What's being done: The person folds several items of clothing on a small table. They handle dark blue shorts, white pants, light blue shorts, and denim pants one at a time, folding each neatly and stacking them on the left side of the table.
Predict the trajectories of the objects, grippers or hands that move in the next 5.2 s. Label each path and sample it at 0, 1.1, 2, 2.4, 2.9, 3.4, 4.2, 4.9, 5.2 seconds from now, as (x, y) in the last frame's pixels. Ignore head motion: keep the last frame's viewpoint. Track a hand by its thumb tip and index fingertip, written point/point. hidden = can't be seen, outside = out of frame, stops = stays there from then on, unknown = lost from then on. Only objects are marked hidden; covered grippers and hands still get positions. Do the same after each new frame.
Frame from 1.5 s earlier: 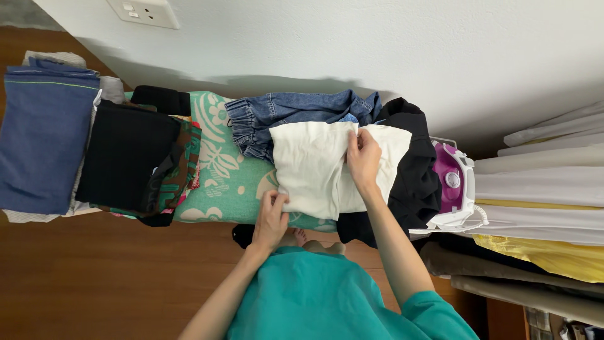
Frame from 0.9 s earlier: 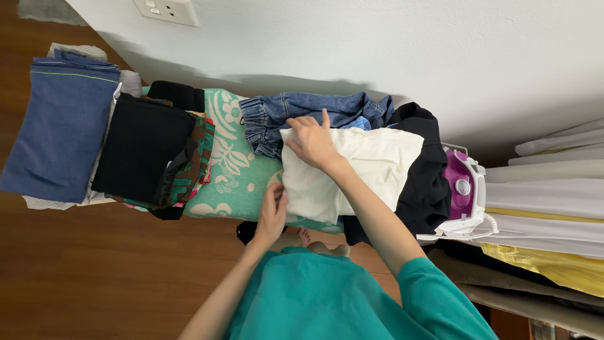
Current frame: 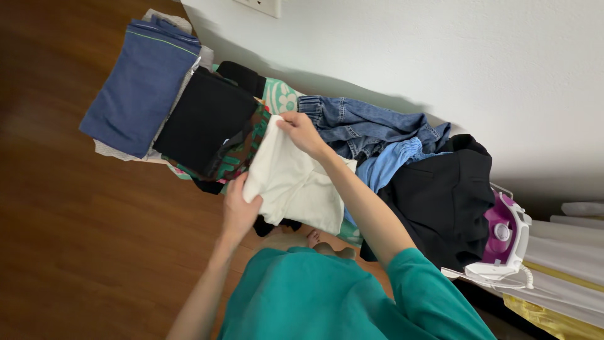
white pants: (297, 181) (321, 193) (214, 194) (142, 165) (97, 111) (75, 107) (75, 127) (81, 125) (74, 121)
left hand: (259, 195)/(249, 171) (311, 207)/(313, 186) (193, 199)/(197, 166) (101, 174)/(117, 156) (102, 126)/(60, 131) (106, 131)/(92, 112) (111, 157)/(83, 149) (105, 142)/(73, 142) (102, 141)/(76, 143)
right hand: (279, 123)/(277, 124) (323, 171)/(329, 149) (277, 150)/(266, 141) (202, 104)/(195, 107) (153, 57)/(151, 46) (152, 78)/(133, 72) (162, 99)/(169, 83) (156, 103)/(164, 82) (147, 85)/(142, 73)

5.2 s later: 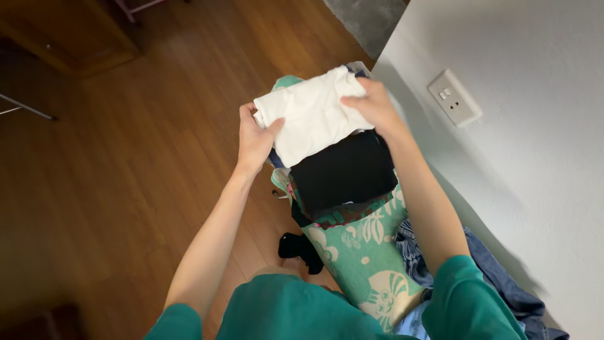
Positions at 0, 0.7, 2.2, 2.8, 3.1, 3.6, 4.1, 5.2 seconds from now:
white pants: (313, 113) (305, 116) (454, 145) stops
light blue shorts: (412, 324) (412, 324) (412, 324) outside (517, 284) (519, 321) outside outside
left hand: (282, 119)/(261, 106) (290, 127)/(278, 100) (465, 298)/(475, 281) (495, 292)/(490, 294) (490, 213)/(503, 221) (496, 330)/(508, 326) (544, 335)/(544, 326) (473, 173)/(488, 169)
right hand: (343, 100)/(342, 87) (308, 108)/(306, 82) (482, 323)/(486, 312) outside (511, 323)/(534, 316) (501, 304)/(508, 283) outside outside

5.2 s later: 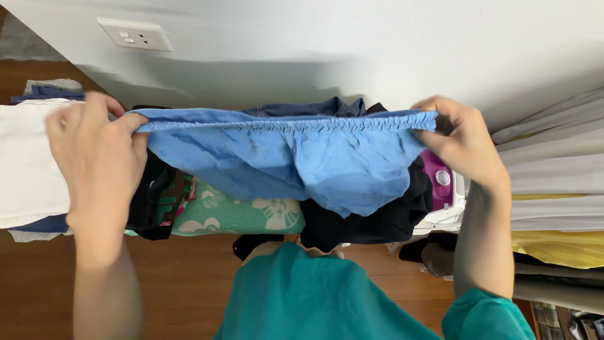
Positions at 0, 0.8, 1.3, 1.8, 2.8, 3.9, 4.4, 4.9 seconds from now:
light blue shorts: (297, 156) (300, 189) (320, 141) (309, 53) (287, 167) (292, 155) (295, 142) (294, 154)
left hand: (140, 135)/(139, 121) (302, 143)/(327, 118) (280, 151)/(278, 112) (246, 28)/(251, 15) (247, 233)/(271, 212) (253, 195)/(258, 191) (281, 194)/(285, 166) (278, 212)/(278, 182)
right hand: (413, 131)/(417, 128) (345, 142)/(324, 100) (356, 79)/(350, 82) outside/(410, 7) (327, 132)/(337, 123) (328, 205)/(322, 197) (330, 166)/(328, 172) (334, 209)/(320, 203)

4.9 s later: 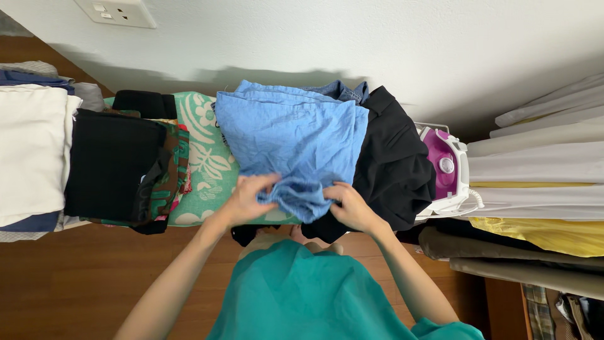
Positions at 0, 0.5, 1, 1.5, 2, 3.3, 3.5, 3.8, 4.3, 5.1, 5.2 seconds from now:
light blue shorts: (293, 146) (293, 157) (300, 156) (296, 154) (294, 155) (301, 132) (302, 131) (303, 131) (301, 133) (287, 177) (286, 177)
left hand: (275, 207)/(276, 176) (309, 239)/(304, 215) (337, 229)/(341, 209) (308, 195)/(314, 179) (262, 143)/(254, 115) (267, 139)/(267, 136) (268, 141)/(267, 138) (278, 162)/(279, 144) (273, 172)/(299, 154) (251, 180)/(245, 166) (248, 186)/(235, 166)
right hand: (334, 205)/(319, 198) (354, 125)/(362, 116) (374, 104)/(375, 104) (333, 133)/(337, 109) (316, 135)/(324, 110) (332, 169)/(327, 156) (333, 165)/(327, 158) (335, 163)/(329, 160) (322, 187)/(324, 152) (333, 154)/(339, 142) (338, 155)/(345, 146)

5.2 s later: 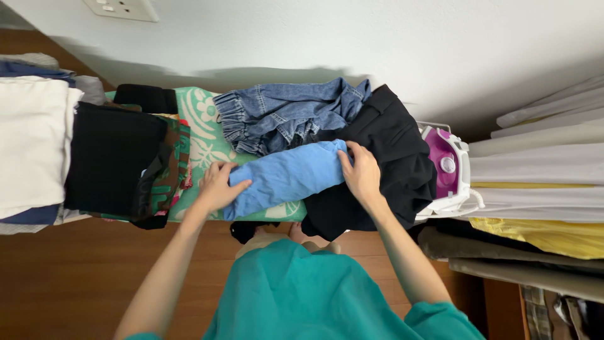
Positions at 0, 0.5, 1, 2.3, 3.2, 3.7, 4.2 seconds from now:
light blue shorts: (286, 177) (288, 176) (285, 179) (103, 175) (109, 151) stops
black dress trousers: (389, 164) (389, 164) (389, 164) (389, 164) (389, 164) (364, 163) (357, 162)
left hand: (248, 185)/(235, 165) (244, 182)/(235, 178) (247, 197)/(233, 182) (99, 188)/(63, 176) (201, 171)/(196, 144) (313, 176)/(293, 155) (301, 142)/(304, 137)
right hand: (338, 154)/(345, 145) (330, 141)/(337, 139) (315, 160)/(325, 155) (77, 177)/(47, 159) (242, 152)/(242, 133) (351, 197)/(374, 179) (357, 187)/(380, 173)

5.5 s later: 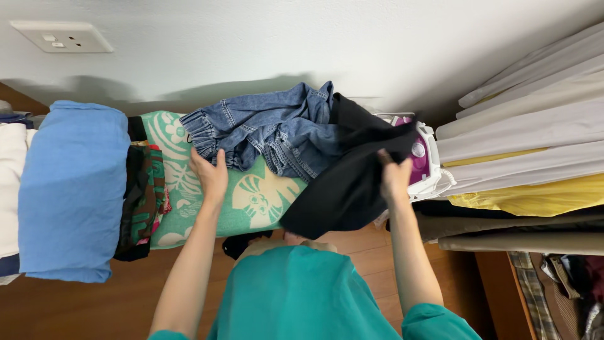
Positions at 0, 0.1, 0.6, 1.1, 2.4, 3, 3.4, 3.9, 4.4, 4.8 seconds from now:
blue denim pants: (264, 130) (264, 128) (238, 117) (137, 151) (227, 164) (250, 128) (262, 143) (278, 131) (323, 125) (330, 113)
black dress trousers: (354, 175) (363, 168) (356, 167) (351, 171) (311, 210) stops
left hand: (222, 149)/(190, 145) (221, 147)/(201, 144) (149, 121)/(151, 120) outside (86, 119)/(105, 112) (184, 72)/(164, 65) (184, 126)/(182, 122) (258, 179)/(251, 173) (304, 210)/(308, 209) (301, 158)/(280, 124)
right hand: (381, 151)/(384, 147) (399, 144)/(405, 137) (389, 142)/(392, 138) (375, 136)/(401, 111) (318, 129)/(305, 110) (313, 49)/(287, 23) (302, 67)/(291, 60) (329, 56)/(311, 46) (377, 46)/(348, 40) (388, 52)/(356, 43)

